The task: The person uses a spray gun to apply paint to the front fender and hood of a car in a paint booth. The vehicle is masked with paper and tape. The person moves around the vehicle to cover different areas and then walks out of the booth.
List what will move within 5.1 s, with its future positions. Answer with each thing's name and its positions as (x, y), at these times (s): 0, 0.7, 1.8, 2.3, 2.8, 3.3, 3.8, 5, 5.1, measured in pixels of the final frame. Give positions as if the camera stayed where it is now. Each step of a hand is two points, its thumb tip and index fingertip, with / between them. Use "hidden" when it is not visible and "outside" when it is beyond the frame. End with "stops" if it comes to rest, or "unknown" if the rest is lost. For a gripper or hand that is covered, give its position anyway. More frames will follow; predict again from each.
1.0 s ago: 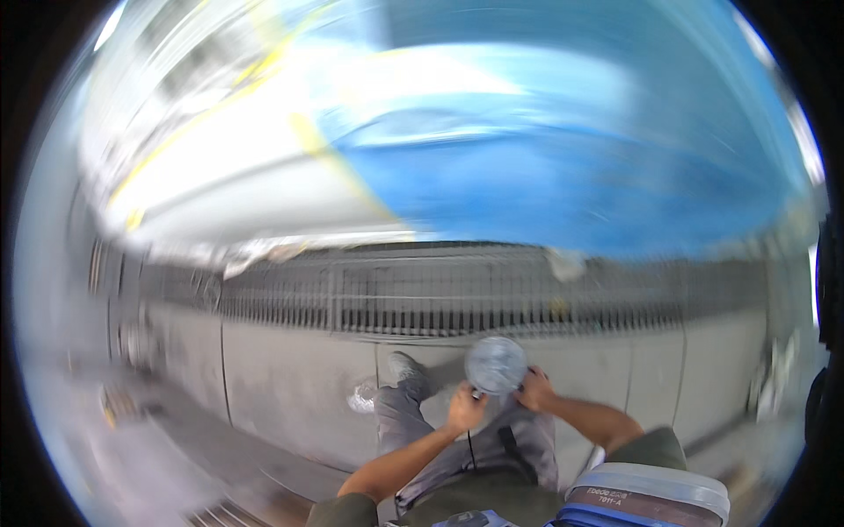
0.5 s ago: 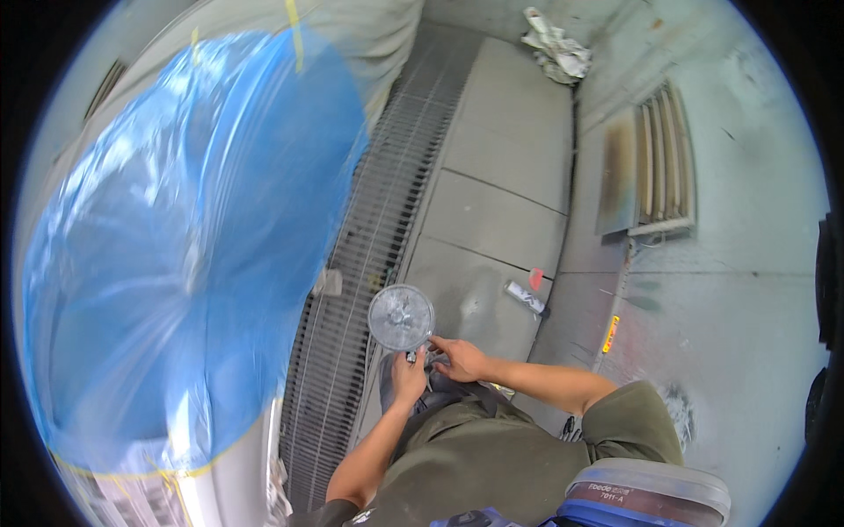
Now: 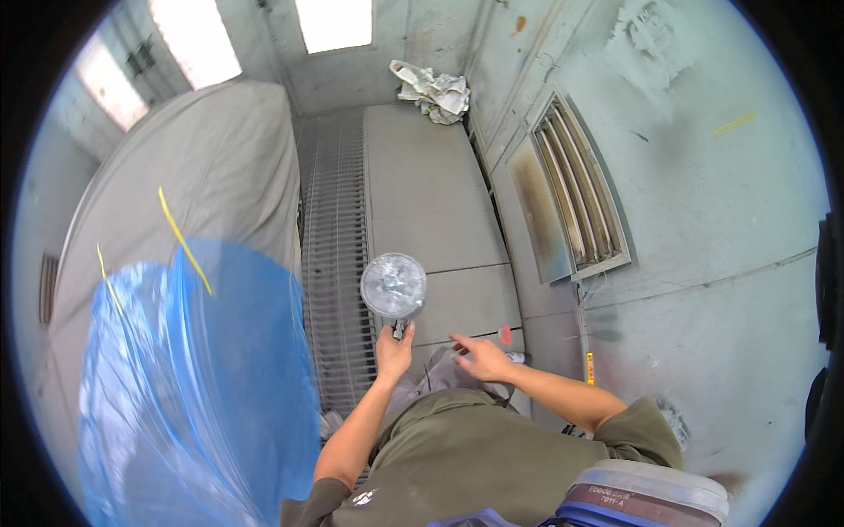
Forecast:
spray gun with gray paint cup: (394, 291) (353, 142) (424, 54) (453, 52) (486, 60) (548, 59) (590, 98) (601, 114) (606, 115)
pale gray metal booth door: (508, 53) (508, 53) (553, 51) (553, 61) (589, 91) (610, 128) (575, 112) hidden hidden
left hand: (412, 323)/(401, 336) (373, 163)/(366, 173) (422, 60)/(416, 64) (446, 54)/(437, 55) (479, 59)/(471, 59) (541, 59)/(534, 58) (578, 93)/(574, 92) (600, 104)/(599, 107) (603, 104)/(601, 106)
right hand: (458, 360)/(453, 337) (475, 140)/(473, 137) outside outside/(508, 0) (565, 19)/(575, 23) (616, 63)/(620, 68) (633, 89)/(628, 88) unknown

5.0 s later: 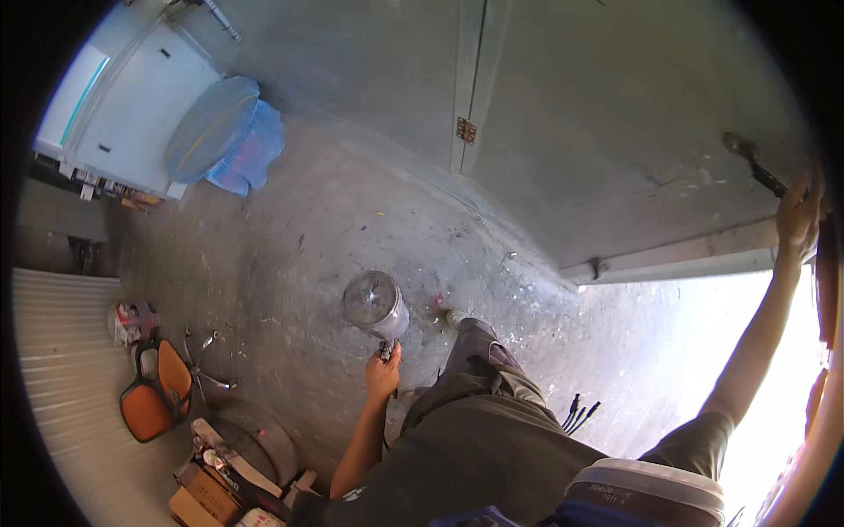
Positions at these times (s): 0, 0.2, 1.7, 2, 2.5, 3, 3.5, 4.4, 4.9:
spray gun with gray paint cup: (377, 310) (363, 311) (98, 266) (85, 251) (71, 245) (68, 214) (76, 194) (93, 128) (104, 126)
left hand: (396, 346)/(397, 357) (390, 346)/(393, 357) (113, 268)/(114, 265) (97, 258)/(98, 254) (80, 247)/(80, 246) (75, 224)/(77, 224) (75, 200)/(77, 200) (92, 137)/(93, 139) (101, 134)/(102, 135)

